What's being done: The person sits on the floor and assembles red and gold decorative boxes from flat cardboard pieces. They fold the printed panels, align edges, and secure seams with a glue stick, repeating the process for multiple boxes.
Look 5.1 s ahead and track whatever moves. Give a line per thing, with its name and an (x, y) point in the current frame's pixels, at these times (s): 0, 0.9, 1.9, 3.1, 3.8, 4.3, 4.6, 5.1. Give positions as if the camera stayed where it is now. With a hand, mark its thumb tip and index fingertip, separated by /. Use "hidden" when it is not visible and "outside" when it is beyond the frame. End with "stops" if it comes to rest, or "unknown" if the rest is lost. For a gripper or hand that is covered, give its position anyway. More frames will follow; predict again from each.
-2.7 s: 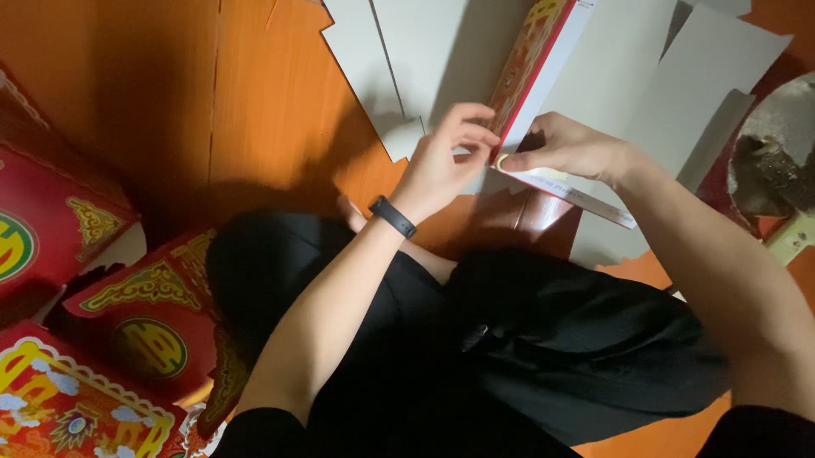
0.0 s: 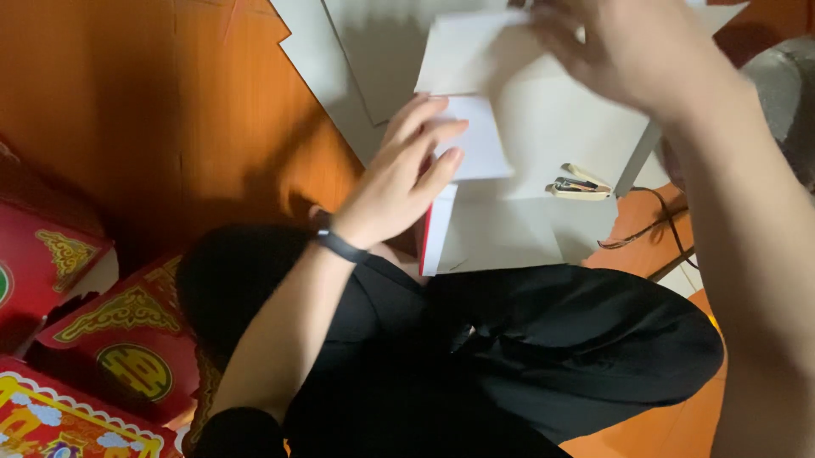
red and gold cardboard box: (528, 146) (531, 166) (521, 165) (511, 175) (519, 177) (538, 180) (488, 178) (425, 188)
small cream stapler: (579, 186) hidden hidden (556, 160) (448, 166) (454, 198) (412, 269) (638, 166)
left hand: (456, 161)/(464, 133) (470, 176)/(468, 113) (444, 143)/(459, 137) (425, 134)/(438, 123) (430, 140)/(449, 130) (428, 141)/(456, 145) (402, 105)/(416, 122) (391, 47)/(380, 14)
right hand: (525, 41)/(516, 32) (510, 159)/(498, 123) (488, 154)/(477, 126) (551, 184)/(562, 163) (455, 166)/(441, 158) (445, 167)/(443, 171) (404, 274)/(387, 241) (590, 177)/(609, 188)

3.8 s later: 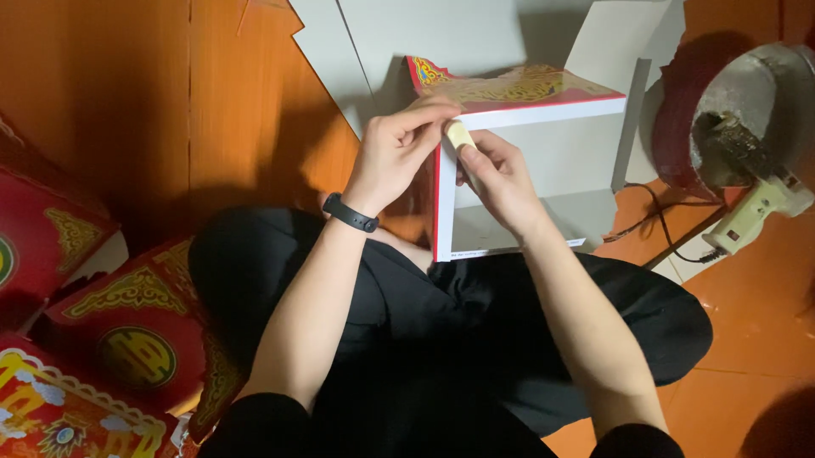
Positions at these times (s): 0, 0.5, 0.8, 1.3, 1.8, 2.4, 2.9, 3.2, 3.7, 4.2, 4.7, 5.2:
red and gold cardboard box: (525, 159) (543, 160) (497, 157) (435, 169) (524, 172) (561, 174) (545, 176) (535, 202) (529, 198) (494, 192) (495, 186) (493, 182)
small cream stapler: (462, 142) (470, 171) (433, 234) (637, 146) hidden hidden hidden (728, 289) stops
left hand: (442, 122)/(461, 112) (444, 119)/(469, 124) (418, 86)/(430, 104) (409, 32)/(398, 2) (456, 105)/(448, 80) (488, 128)/(489, 32) (571, 54)/outside (479, 159)/(528, 117) (436, 197)/(467, 127) (425, 153)/(437, 85) (407, 145)/(435, 112) (434, 157)/(439, 135)
right hand: (463, 150)/(448, 144) (454, 150)/(451, 155) (417, 249)/(399, 219) (587, 165)/(604, 176) (670, 154)/(651, 126) (671, 169)/(666, 131) (641, 156)/(667, 109) (629, 170)/(653, 125) (656, 179)/(666, 144) (603, 192)/(635, 122) (600, 191)/(601, 149) (584, 187)/(609, 141)

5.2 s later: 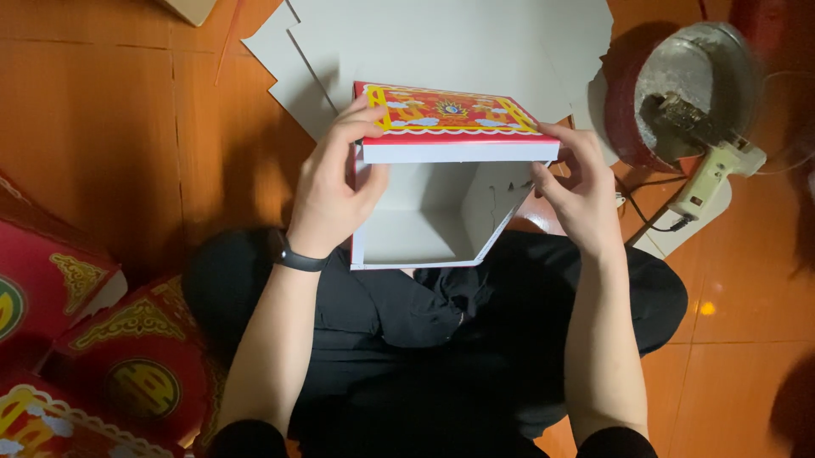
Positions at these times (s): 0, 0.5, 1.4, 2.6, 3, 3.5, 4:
red and gold cardboard box: (446, 172) (445, 173) (441, 174) (436, 172) (440, 172) (425, 178) (443, 178)
left hand: (387, 155)/(385, 133) (409, 155)/(405, 129) (394, 139)/(400, 121) (358, 148)/(357, 108) (361, 145)/(367, 112) (354, 117)/(370, 107) (377, 137)/(391, 130)
right hand: (532, 168)/(544, 123) (529, 173)/(541, 125) (524, 167)/(531, 127) (530, 166)/(532, 148) (535, 153)/(532, 135) (507, 140)/(512, 120) (565, 157)/(560, 132)

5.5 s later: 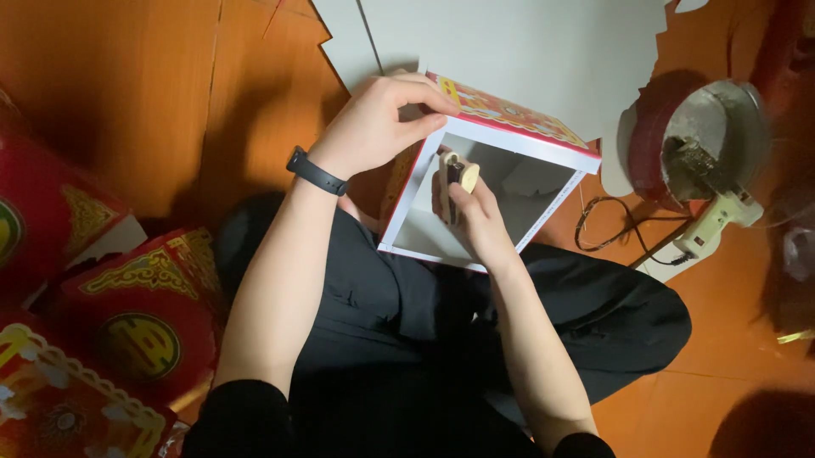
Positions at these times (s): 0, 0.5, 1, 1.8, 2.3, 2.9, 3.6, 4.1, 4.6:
red and gold cardboard box: (484, 172) (492, 173) (505, 180) (568, 274) (513, 332) (535, 382) (508, 344) (496, 361) (524, 350)
small cream stapler: (456, 182) (460, 165) (453, 179) (554, 378) outside (597, 432) (548, 447) outside (514, 411)
left hand: (446, 119)/(454, 118) (446, 117)/(457, 117) (444, 131)/(458, 126) (533, 333)/(543, 336) (534, 319)/(553, 298) (581, 348)/(592, 326) (504, 326)/(531, 327) (463, 344)/(490, 340) (522, 394)/(545, 389)
right hand: (450, 182)/(441, 146) (451, 158)/(445, 151) (425, 165)/(436, 137) (504, 312)/(489, 235) (459, 442)/(410, 377) (573, 298)/(535, 302) (499, 320)/(490, 282) (469, 347)/(430, 296) (458, 344)/(449, 302)

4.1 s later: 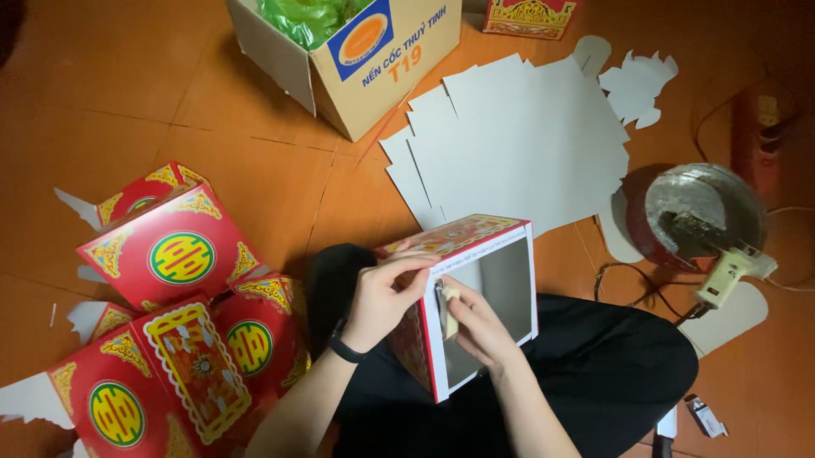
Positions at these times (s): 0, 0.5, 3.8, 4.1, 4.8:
red and gold cardboard box: (458, 299) (479, 295) (61, 222) hidden hidden
left hand: (427, 270)/(438, 259) (451, 280)/(460, 272) (70, 318)/(74, 305) (467, 224)/(459, 210) (446, 184)/(449, 190)
right hand: (444, 295)/(424, 273) (449, 316)/(445, 292) (677, 277)/(672, 271) (607, 261)/(607, 253) (483, 231)/(504, 198)

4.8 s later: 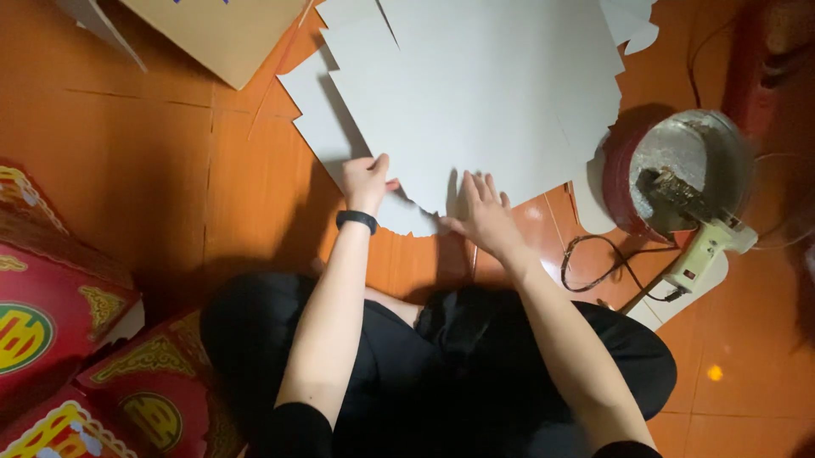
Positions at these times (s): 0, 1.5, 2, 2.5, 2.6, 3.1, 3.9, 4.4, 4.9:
flat die-cut cardboard sheet: (478, 83) (434, 112) (429, 121) (454, 134) (460, 139) (449, 137) (449, 134) (446, 131) (455, 143)
left hand: (386, 155)/(390, 162) (336, 136)/(346, 148) (295, 112)/(305, 118) (391, 185)/(388, 175) (401, 196)/(391, 175) (359, 181)/(359, 175) (370, 192)/(369, 188) (390, 195)/(387, 197) (367, 183)/(355, 170)
right hand: (438, 223)/(463, 173) (408, 233)/(410, 201) (426, 210)/(420, 205) (399, 277)/(403, 241) (406, 269)/(407, 238) (505, 240)/(535, 250) (503, 233)/(524, 223) (470, 232)/(494, 212) (453, 270)/(448, 248)

